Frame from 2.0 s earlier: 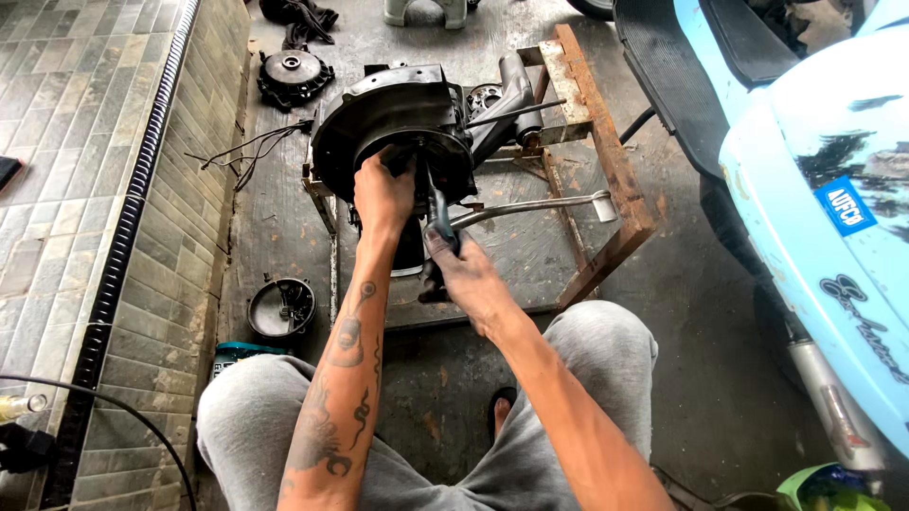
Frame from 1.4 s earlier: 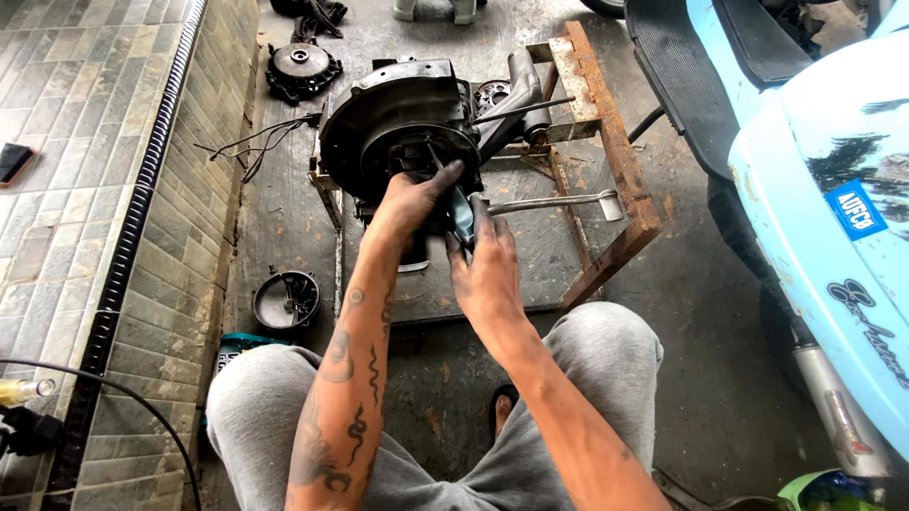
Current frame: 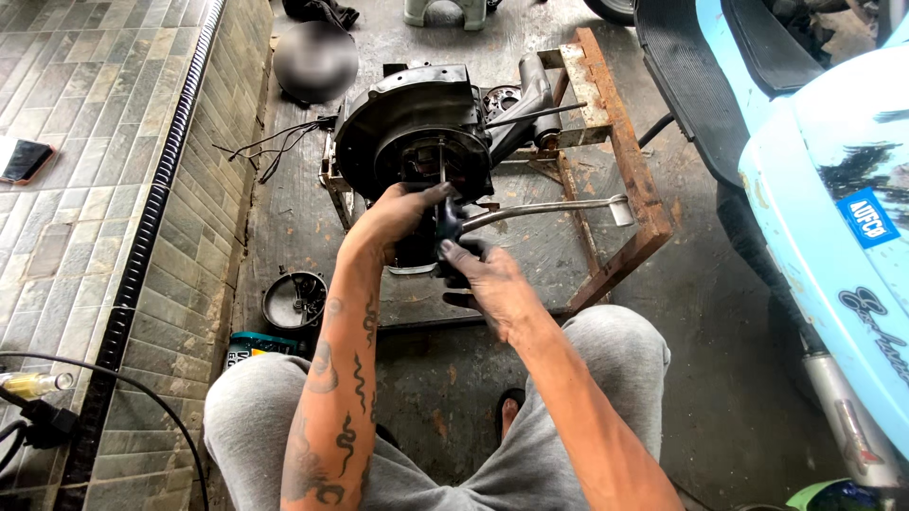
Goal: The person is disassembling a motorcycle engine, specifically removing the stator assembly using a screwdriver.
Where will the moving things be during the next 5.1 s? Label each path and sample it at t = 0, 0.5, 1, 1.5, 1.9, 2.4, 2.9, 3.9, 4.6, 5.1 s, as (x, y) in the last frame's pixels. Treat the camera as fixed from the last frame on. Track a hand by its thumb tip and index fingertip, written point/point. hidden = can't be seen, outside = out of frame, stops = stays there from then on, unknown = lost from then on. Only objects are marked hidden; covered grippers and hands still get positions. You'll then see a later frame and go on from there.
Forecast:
left hand: (454, 185)/(445, 190) (464, 191)/(455, 195) (459, 185)/(454, 186) (456, 185)/(449, 188) (458, 183)/(451, 186) (457, 170)/(447, 168) (452, 183)/(455, 183) (444, 150)/(425, 147) (441, 142)/(434, 145) (449, 149)/(430, 154)
right hand: (442, 244)/(446, 243) (434, 246)/(451, 243) (450, 230)/(450, 241) (461, 230)/(450, 241) (473, 227)/(468, 243) (451, 201)/(479, 207) (440, 227)/(439, 251) (456, 218)/(453, 227) (444, 218)/(451, 233) (448, 202)/(452, 226)

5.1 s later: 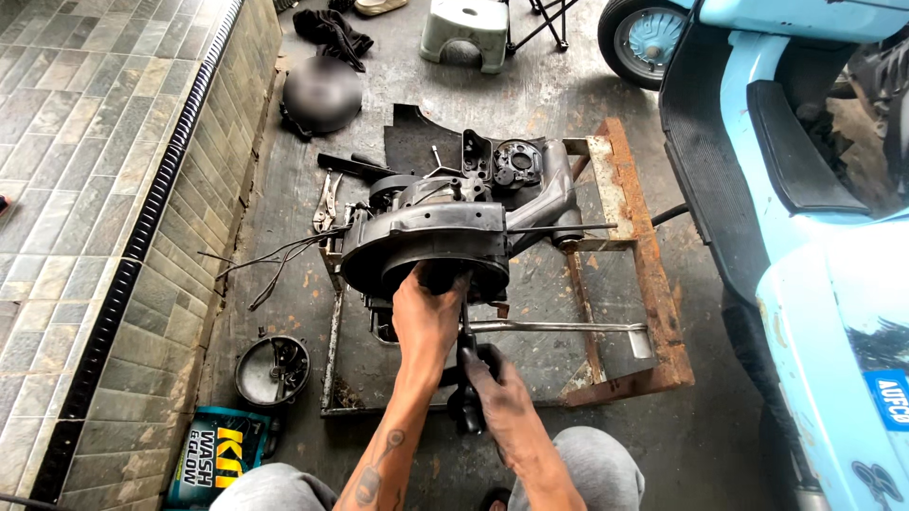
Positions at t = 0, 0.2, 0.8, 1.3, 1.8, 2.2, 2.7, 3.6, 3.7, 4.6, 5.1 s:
screwdriver with teal and black handle: (466, 349) (472, 351) (474, 363) (467, 342) (474, 345) (472, 345) (473, 348) (431, 431) (409, 423) (415, 347) (411, 331)
left hand: (466, 272)/(443, 266) (458, 273)/(443, 264) (462, 277)/(451, 271) (467, 277)/(449, 275) (465, 278)/(442, 274) (461, 275)/(442, 272) (462, 277)/(444, 276) (258, 369)/(257, 371) (280, 390)/(280, 389) (405, 318)/(403, 323) (410, 303)/(411, 296)
right hand: (461, 347)/(462, 369) (502, 335)/(458, 360) (482, 342)/(460, 380) (473, 344)/(456, 333) (462, 352)/(479, 331) (465, 346)/(446, 348) (463, 362)/(468, 337) (430, 452)/(423, 422) (407, 441)/(406, 413) (411, 366)/(400, 337) (409, 354)/(397, 336)

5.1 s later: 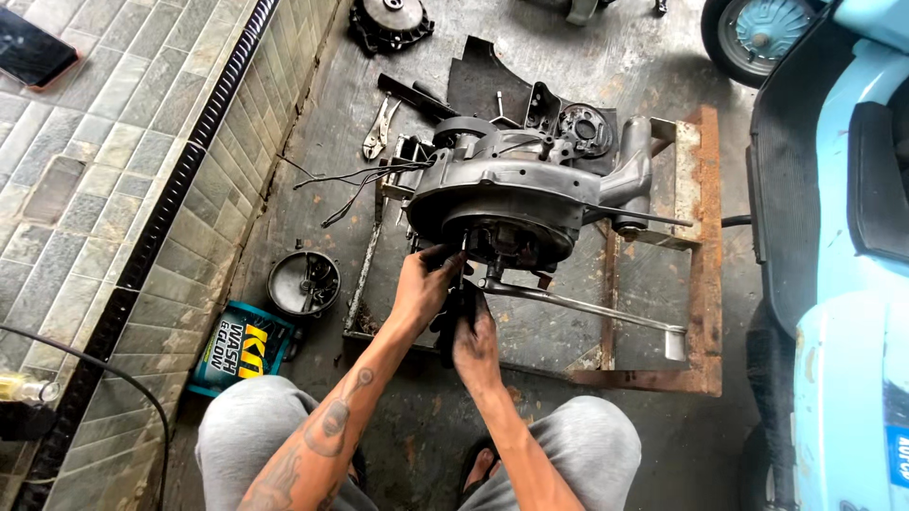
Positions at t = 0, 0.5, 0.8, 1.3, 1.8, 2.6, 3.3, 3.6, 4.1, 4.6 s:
screwdriver with teal and black handle: (460, 287) (462, 287) (459, 297) (444, 307) (444, 309) (454, 313) (448, 310) stops
left hand: (465, 259)/(466, 252) (466, 262)/(465, 275) (465, 249)/(466, 264) (461, 245)/(462, 258) (467, 258)/(465, 278) (470, 297)/(456, 299) (464, 281)/(464, 282) (468, 282)/(468, 278) (460, 265)/(461, 266) (473, 262)/(470, 258)
right hand: (456, 309)/(446, 289) (461, 299)/(448, 290) (458, 306)/(441, 323) (434, 339)/(427, 327) (445, 344)/(431, 339) (437, 343)/(433, 334) (432, 351)/(438, 328) (437, 347)/(432, 332) (436, 351)/(435, 339) (445, 345)/(437, 333)

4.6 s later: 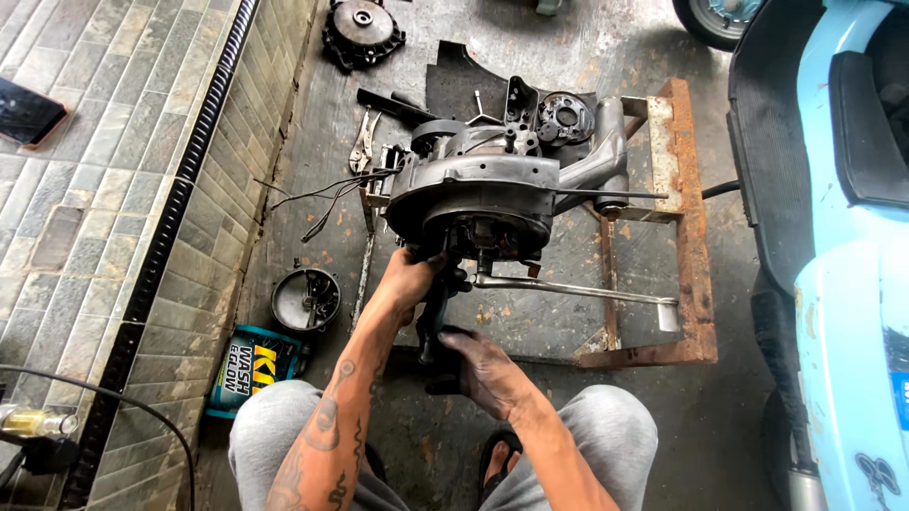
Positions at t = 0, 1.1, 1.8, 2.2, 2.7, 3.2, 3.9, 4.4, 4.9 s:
screwdriver with teal and black handle: (433, 309) (440, 309) (441, 309) (442, 312) (441, 307) (456, 305) (448, 304) (473, 318) (494, 291)
left hand: (457, 256)/(455, 254) (446, 252)/(444, 252) (452, 251)/(451, 253) (469, 263)/(465, 267) (463, 258)/(455, 256) (461, 251)/(454, 250) (449, 241)/(447, 245) (443, 239)/(442, 243) (441, 237)/(443, 242)
right hand: (434, 338)/(429, 329) (425, 349)/(422, 348) (423, 342)/(423, 350) (421, 347)/(422, 350) (428, 334)/(425, 333) (436, 326)/(440, 326) (420, 333)/(428, 331) (457, 354)/(482, 360) (512, 329)/(526, 327)

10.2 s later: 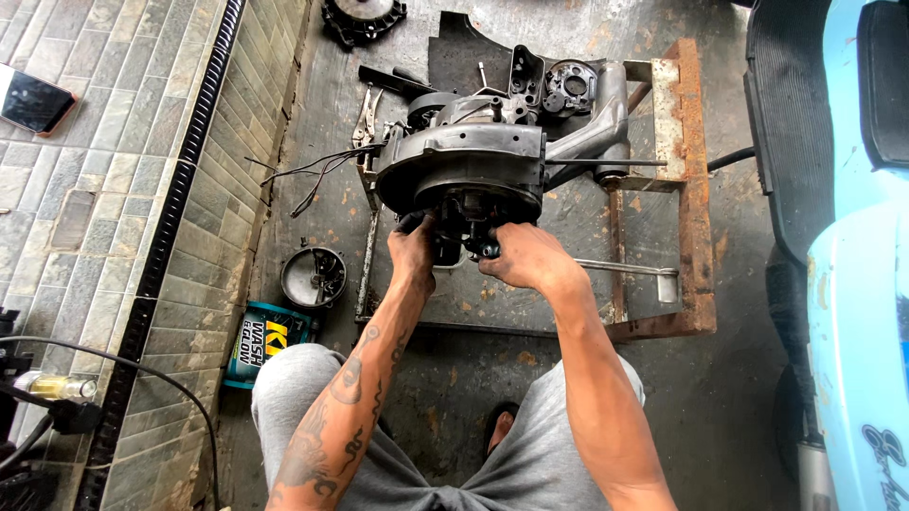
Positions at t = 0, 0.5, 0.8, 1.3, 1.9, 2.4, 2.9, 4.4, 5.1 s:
screwdriver with teal and black handle: (483, 247) (482, 248) (483, 246) (483, 246) (468, 264) (430, 317) (491, 317) (498, 296) (497, 294)
left hand: (441, 210)/(440, 212) (440, 212)/(441, 214) (442, 209)/(440, 210) (434, 213)/(436, 217) (314, 298)/(309, 288) (342, 351)/(333, 345) (427, 288)/(407, 292) (509, 245)/(506, 242) (511, 252)/(501, 248)
right hand: (480, 261)/(500, 266) (479, 262)/(499, 265) (480, 264)/(498, 266) (481, 263)/(499, 264) (470, 284)/(500, 279) (436, 335)/(458, 327) (485, 323)/(476, 316) (511, 297)/(497, 305) (488, 323)/(484, 341)

